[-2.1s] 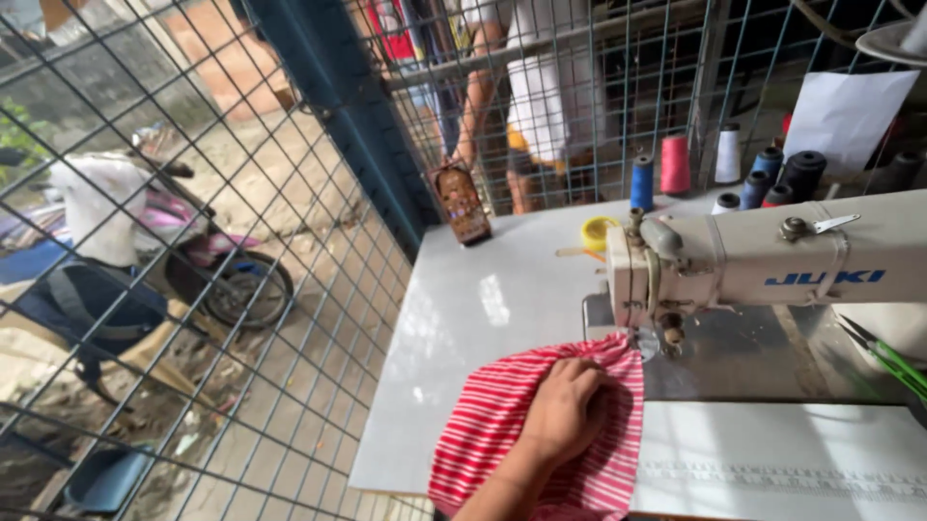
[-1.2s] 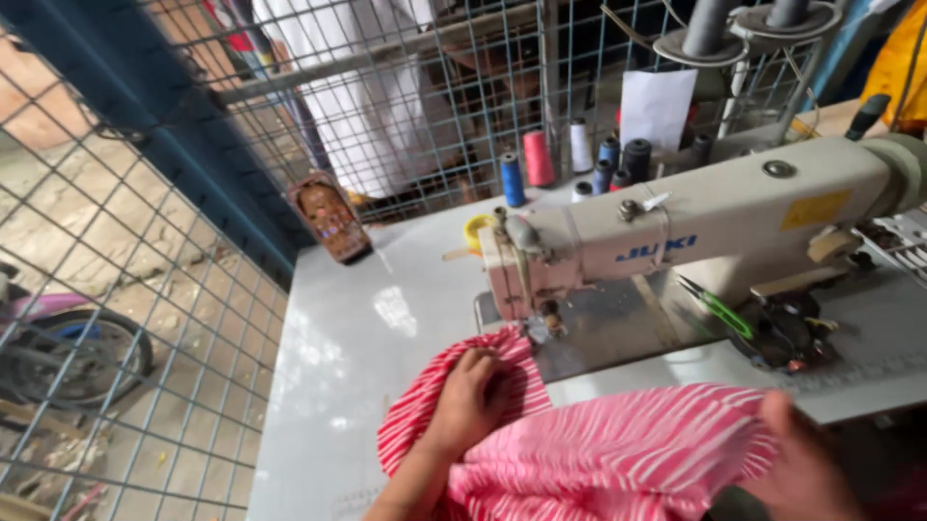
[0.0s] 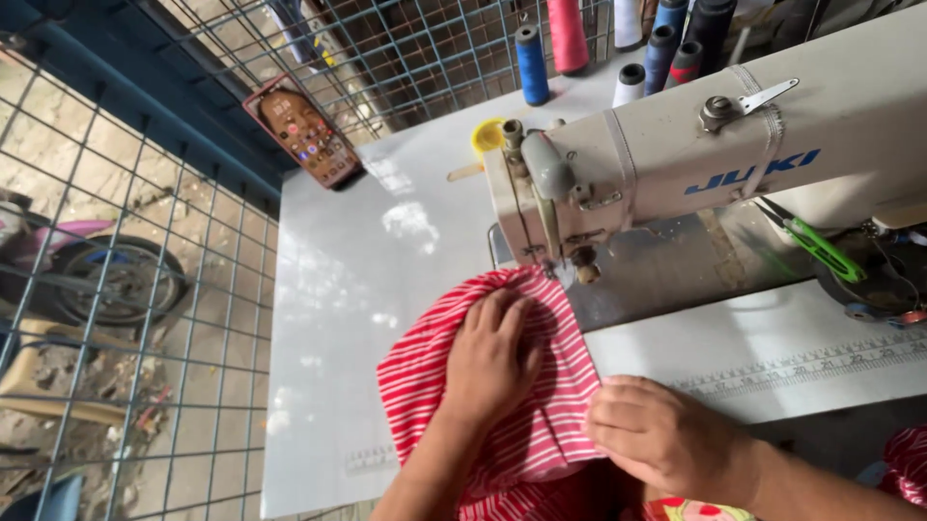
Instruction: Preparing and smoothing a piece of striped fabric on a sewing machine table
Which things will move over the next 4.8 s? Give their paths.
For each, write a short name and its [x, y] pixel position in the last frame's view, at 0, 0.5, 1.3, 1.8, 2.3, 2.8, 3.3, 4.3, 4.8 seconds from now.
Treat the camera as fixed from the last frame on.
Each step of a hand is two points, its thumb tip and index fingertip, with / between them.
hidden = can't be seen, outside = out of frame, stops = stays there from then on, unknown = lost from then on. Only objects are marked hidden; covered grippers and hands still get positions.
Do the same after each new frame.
red and white striped fabric: [492, 384] [497, 363] [485, 365] [484, 363] [466, 368] [463, 366] [476, 359] [465, 348] [452, 351]
left hand: [539, 344]/[527, 298] [514, 274]/[499, 246] [531, 306]/[527, 268] [522, 317]/[512, 272] [502, 378]/[495, 344] [523, 304]/[515, 274] [498, 257]/[489, 249] [504, 252]/[491, 241] [545, 352]/[527, 310]
right hand: [591, 441]/[589, 438] [572, 379]/[543, 356] [579, 414]/[577, 403] [577, 411]/[568, 394] [582, 452]/[581, 443] [571, 412]/[564, 394] [567, 383]/[559, 368] [555, 368]/[542, 353] [577, 439]/[579, 434]

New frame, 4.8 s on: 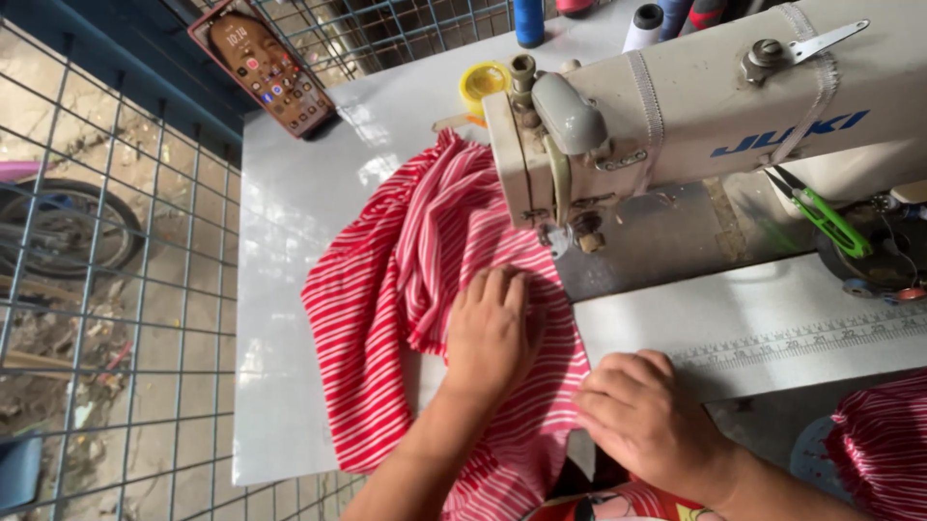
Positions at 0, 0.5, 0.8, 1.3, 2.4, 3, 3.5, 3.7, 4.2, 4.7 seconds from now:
red and white striped fabric: [442, 318] [439, 308] [431, 312] [439, 304] [443, 303] [445, 307] [427, 293] [434, 287] stops
left hand: [540, 320]/[523, 276] [505, 228]/[494, 221] [500, 226]/[492, 214] [530, 292]/[519, 253] [445, 342]/[376, 296] [310, 208]/[311, 207] [529, 307]/[519, 256] [525, 281]/[514, 238] [499, 210]/[483, 192] [550, 317]/[527, 259]
right hand: [574, 412]/[577, 408] [547, 357]/[551, 328] [548, 355]/[545, 331] [565, 413]/[580, 405] [543, 457]/[535, 435] [608, 489]/[607, 492] [582, 443]/[569, 420] [573, 430]/[559, 402] [551, 358]/[541, 331] [588, 422]/[584, 418]

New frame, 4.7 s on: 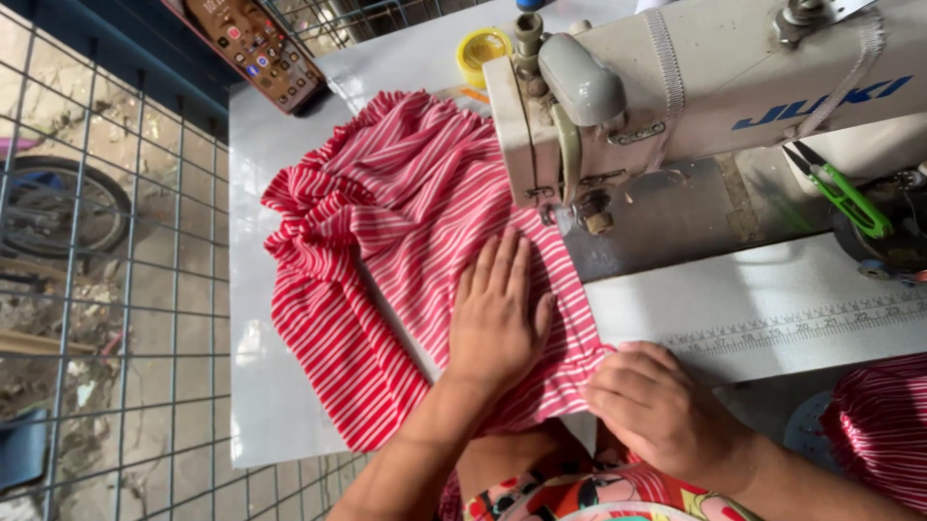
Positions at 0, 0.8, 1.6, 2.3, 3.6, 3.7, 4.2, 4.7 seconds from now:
left hand: [550, 297]/[527, 238] [506, 234]/[503, 213] [513, 242]/[507, 203] [537, 307]/[522, 251] [545, 275]/[520, 223] [536, 259]/[513, 210] [492, 193]/[480, 161] [550, 303]/[531, 245]
right hand: [588, 404]/[585, 400] [568, 341]/[560, 321] [546, 317]/[535, 298] [587, 393]/[573, 382] [591, 384]/[582, 381] [581, 376]/[567, 365] [547, 314]/[542, 304] [585, 404]/[589, 400]

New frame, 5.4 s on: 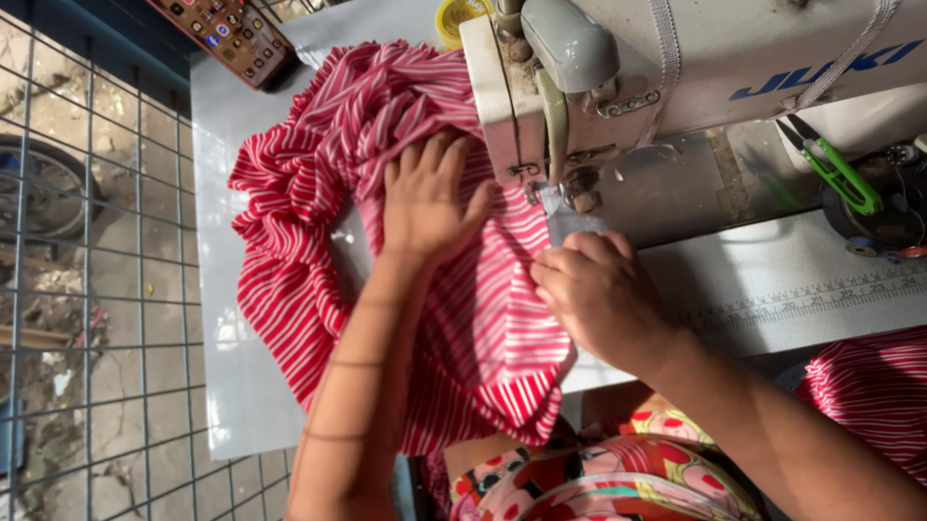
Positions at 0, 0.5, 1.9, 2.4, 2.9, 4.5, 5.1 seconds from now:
red and white striped fabric: [398, 239] [394, 251] [393, 252] [385, 243] [391, 258] [389, 238] [403, 259]
left hand: [490, 193]/[465, 146] [394, 436]/[396, 421] [505, 235]/[490, 180] [479, 166]/[463, 124] [523, 335]/[506, 285] [485, 183]/[459, 145] [463, 482]/outside
right hand: [540, 292]/[532, 280] [551, 379]/[522, 359] [559, 393]/[551, 375] [532, 315]/[526, 294] [559, 412]/[552, 387] [558, 343]/[559, 339] [541, 396]/[538, 393]

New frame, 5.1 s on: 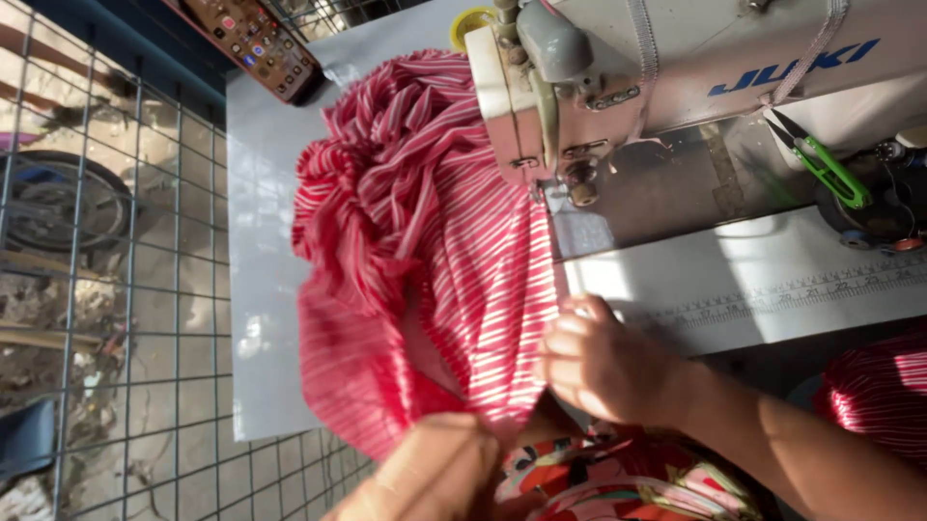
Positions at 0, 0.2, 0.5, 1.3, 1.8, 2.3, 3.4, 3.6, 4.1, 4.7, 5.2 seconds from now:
red and white striped fabric: [420, 239] [438, 239] [438, 225] [422, 232] [423, 229] [440, 242] [420, 210] [428, 209] stops
left hand: [472, 424]/[440, 469] [552, 360]/[535, 350] [547, 273]/[520, 216] [507, 219]/[486, 166] [492, 229]/[462, 218] [542, 342]/[541, 302] [486, 201]/[469, 191] [527, 359]/[502, 347] [517, 263]/[516, 229] [556, 319]/[556, 305] [540, 284]/[543, 274]
right hand: [548, 374]/[546, 371] [589, 414]/[588, 416] [566, 389]/[566, 377] [556, 351]/[560, 337] [548, 319]/[551, 297] [598, 436]/[590, 423] [537, 294]/[536, 284] [563, 306]/[545, 306] [588, 372]/[581, 374] [577, 355]/[569, 347] [566, 308]/[562, 307]

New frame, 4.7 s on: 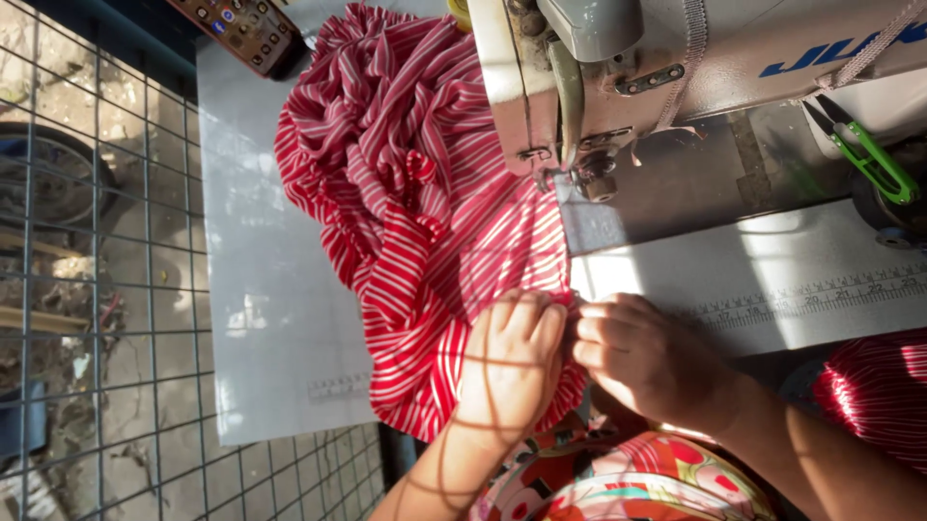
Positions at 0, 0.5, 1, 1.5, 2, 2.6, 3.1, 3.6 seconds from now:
red and white striped fabric: [420, 210] [418, 210] [414, 211] [418, 207] [417, 203] [414, 204] [407, 181] [401, 185]
left hand: [560, 328]/[560, 312] [541, 286]/[544, 275] [545, 265]/[546, 258] [538, 260]/[544, 248] [531, 274]/[542, 232] [549, 258]/[532, 209] [513, 231]/[513, 179] [501, 217]/[499, 171]
right hand: [581, 365]/[572, 356] [570, 313]/[565, 311] [570, 296]/[566, 296] [571, 281]/[565, 283] [563, 259]/[556, 262] [560, 239]/[548, 236] [582, 250]/[573, 239] [848, 170]/[867, 150]

